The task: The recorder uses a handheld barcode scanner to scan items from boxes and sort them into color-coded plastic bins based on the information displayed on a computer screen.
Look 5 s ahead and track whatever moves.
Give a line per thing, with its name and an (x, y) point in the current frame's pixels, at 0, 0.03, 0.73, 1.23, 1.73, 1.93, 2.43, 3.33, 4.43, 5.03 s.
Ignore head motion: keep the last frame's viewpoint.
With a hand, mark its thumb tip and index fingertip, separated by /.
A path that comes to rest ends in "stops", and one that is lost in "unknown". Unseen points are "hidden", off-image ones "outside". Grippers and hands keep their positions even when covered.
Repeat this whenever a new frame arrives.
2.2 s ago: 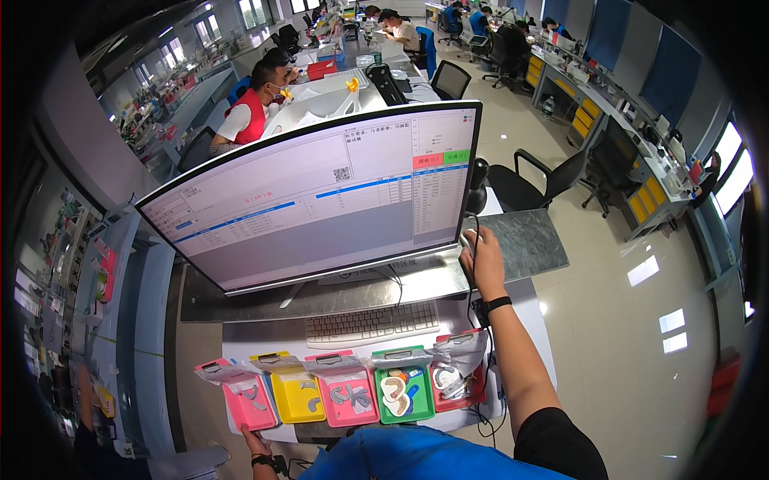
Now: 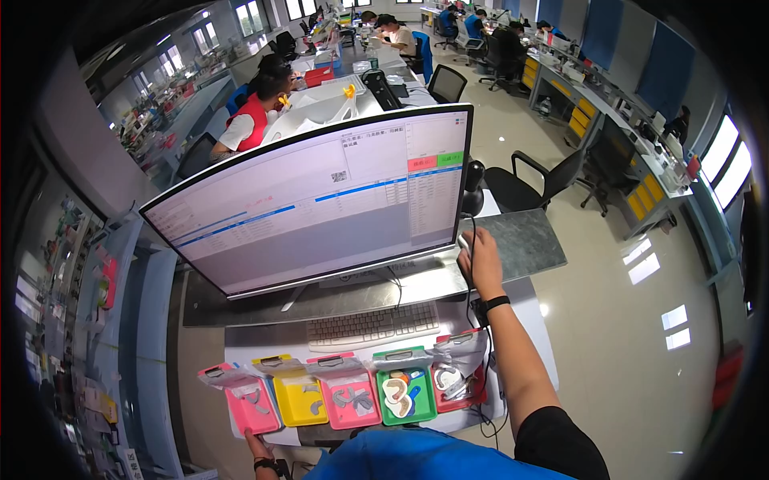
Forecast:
left hand: (243, 425)/(253, 421) (243, 425)/(252, 421) (248, 424)/(252, 423) (237, 429)/(250, 424) (250, 429)/(258, 425) (250, 429)/(259, 425) (267, 431)/(261, 426) (246, 427)/(255, 424) stops
right hand: (467, 252)/(469, 234) (467, 252)/(469, 234) (466, 252)/(470, 230) (466, 252)/(469, 233) (467, 252)/(467, 237) (467, 251)/(468, 237) (467, 252)/(470, 236) (501, 279)/(494, 275) (408, 344)/(396, 331) (404, 346)/(397, 334)

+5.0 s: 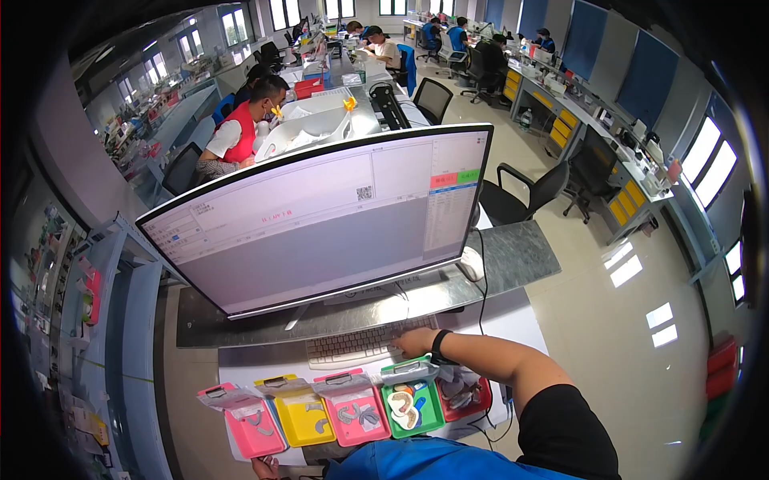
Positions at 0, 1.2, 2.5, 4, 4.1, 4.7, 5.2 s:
black handheld barcode scanner: (500, 380) (500, 380) (502, 367) (500, 365) (499, 366) (500, 362) (508, 373)
left hand: (250, 450)/(258, 444) (245, 446)/(257, 446) (286, 429)/(282, 438) (323, 444)/(324, 437) (323, 444)/(323, 437) (327, 439)/(327, 433) (328, 438)/(325, 432)
right hand: (406, 359)/(397, 348) (424, 353)/(421, 344) (507, 371)/(508, 364) (496, 376)/(507, 368) (497, 378)/(510, 370) (495, 369)/(497, 368) (498, 384)/(499, 381)

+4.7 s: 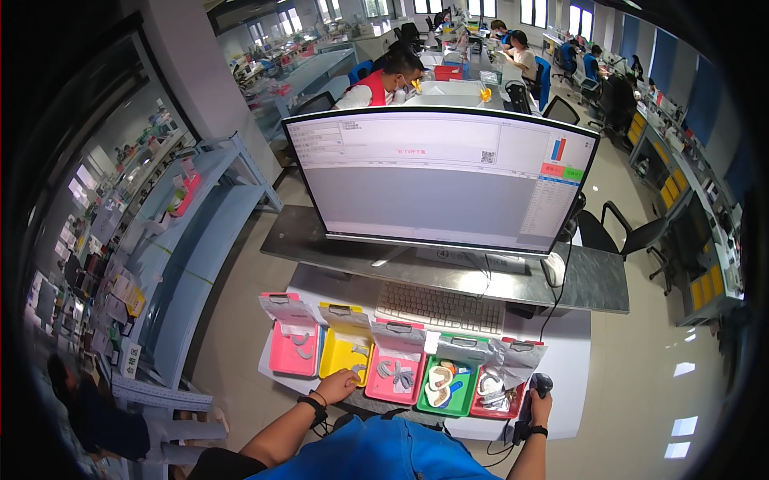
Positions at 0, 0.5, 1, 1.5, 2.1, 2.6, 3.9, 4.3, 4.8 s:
left hand: (355, 386)/(357, 381) (356, 385)/(356, 379) (352, 383)/(353, 377) (352, 378)/(353, 374) (351, 374)/(353, 374) (353, 374)/(357, 372) (351, 373)/(356, 372) (344, 369)/(350, 370) (344, 367)/(349, 369)
right hand: (533, 390)/(535, 390) (529, 403)/(532, 401) (537, 390)/(545, 390) (580, 294)/(589, 286) (548, 273)/(555, 255) (550, 269)/(556, 257) (555, 264)/(565, 248) (566, 377)/(573, 374) (532, 406)/(537, 402)

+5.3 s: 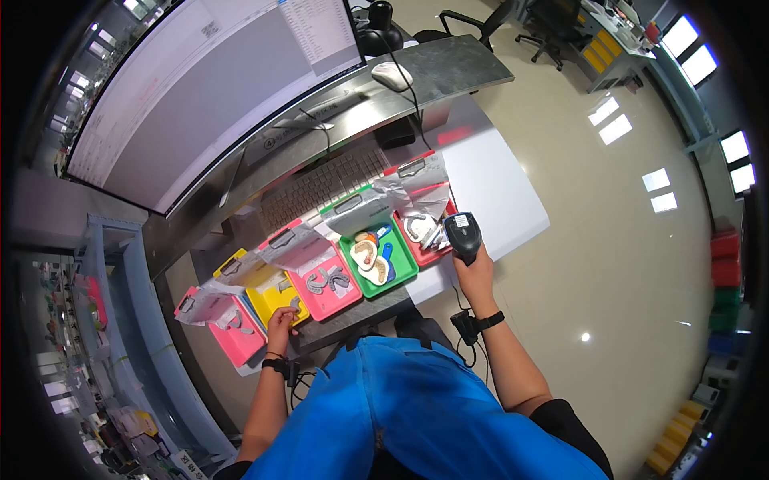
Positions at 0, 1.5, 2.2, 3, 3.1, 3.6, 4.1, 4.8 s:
black handheld barcode scanner: (463, 235) (337, 298) (263, 337) (268, 343) (273, 341) (261, 342) (274, 324) (242, 343)
pink tray with clipped paper: (236, 330) (237, 329) (236, 334) (257, 316) stops
white tray with clipped paper: hidden hidden hidden (218, 349) (218, 349) (218, 349) (214, 348) (241, 318)
left hand: (290, 312)/(295, 310) (228, 343)/(221, 340) (230, 343)/(224, 341) (254, 324)/(249, 321) (263, 318)/(253, 310) (238, 347)/(233, 346) (229, 350)/(224, 348) (266, 320)/(257, 315)
right hand: (455, 255)/(465, 238) (334, 317)/(342, 301) (272, 356)/(271, 341) (274, 358)/(276, 344) (280, 359)/(281, 340) (268, 361)/(270, 344) (283, 340)/(284, 332) (247, 360)/(254, 350)

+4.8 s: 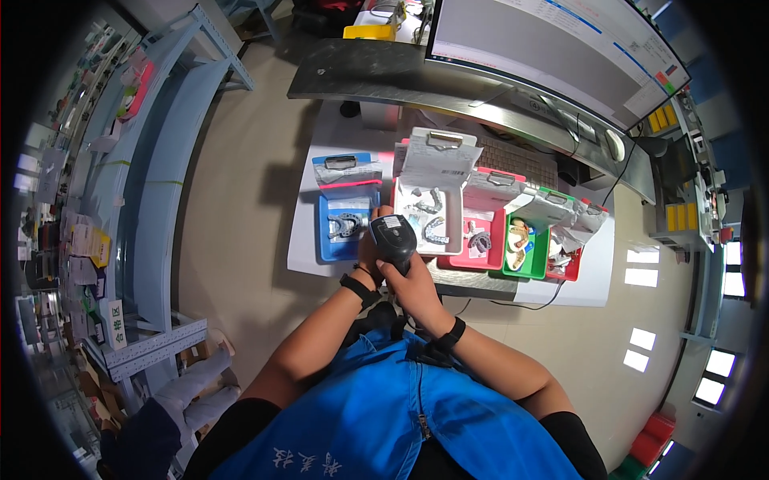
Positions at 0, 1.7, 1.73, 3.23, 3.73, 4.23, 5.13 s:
black handheld barcode scanner: (393, 240) (588, 281) (587, 277) (592, 265) stops
blue tray with clipped paper: (347, 226) (410, 215) (412, 213) (388, 221) stops
left hand: (401, 232)/(392, 220) (380, 219)/(371, 202) (379, 220)/(370, 203) (371, 219)/(365, 214) (370, 218)/(363, 212) (371, 218)/(366, 211) (366, 210)/(364, 210)
right hand: (379, 262)/(386, 255) (578, 281)/(584, 278) (577, 281)/(583, 277) (607, 151)/(613, 136) (610, 150)/(614, 137) (610, 151)/(614, 138) (610, 149)/(621, 138)

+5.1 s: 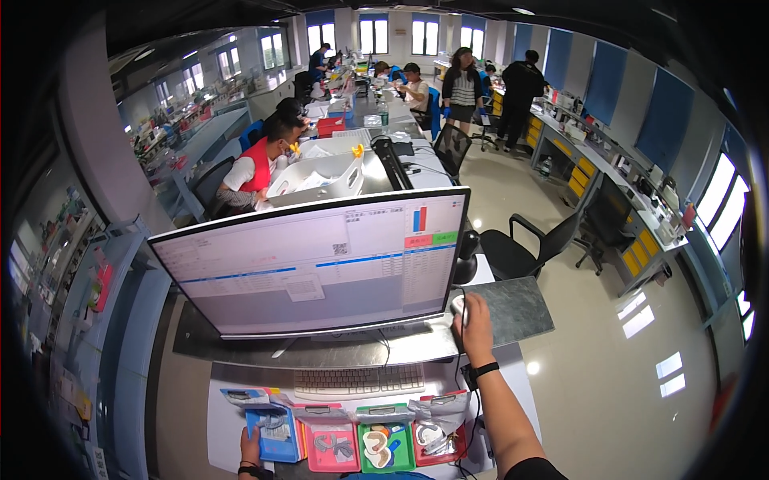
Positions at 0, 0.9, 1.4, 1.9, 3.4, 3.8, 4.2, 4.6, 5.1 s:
white computer mouse: (461, 307) (471, 307) (476, 310) (477, 312) (474, 304) stops
left hand: (254, 428)/(256, 427) (273, 458)/(259, 454) stops

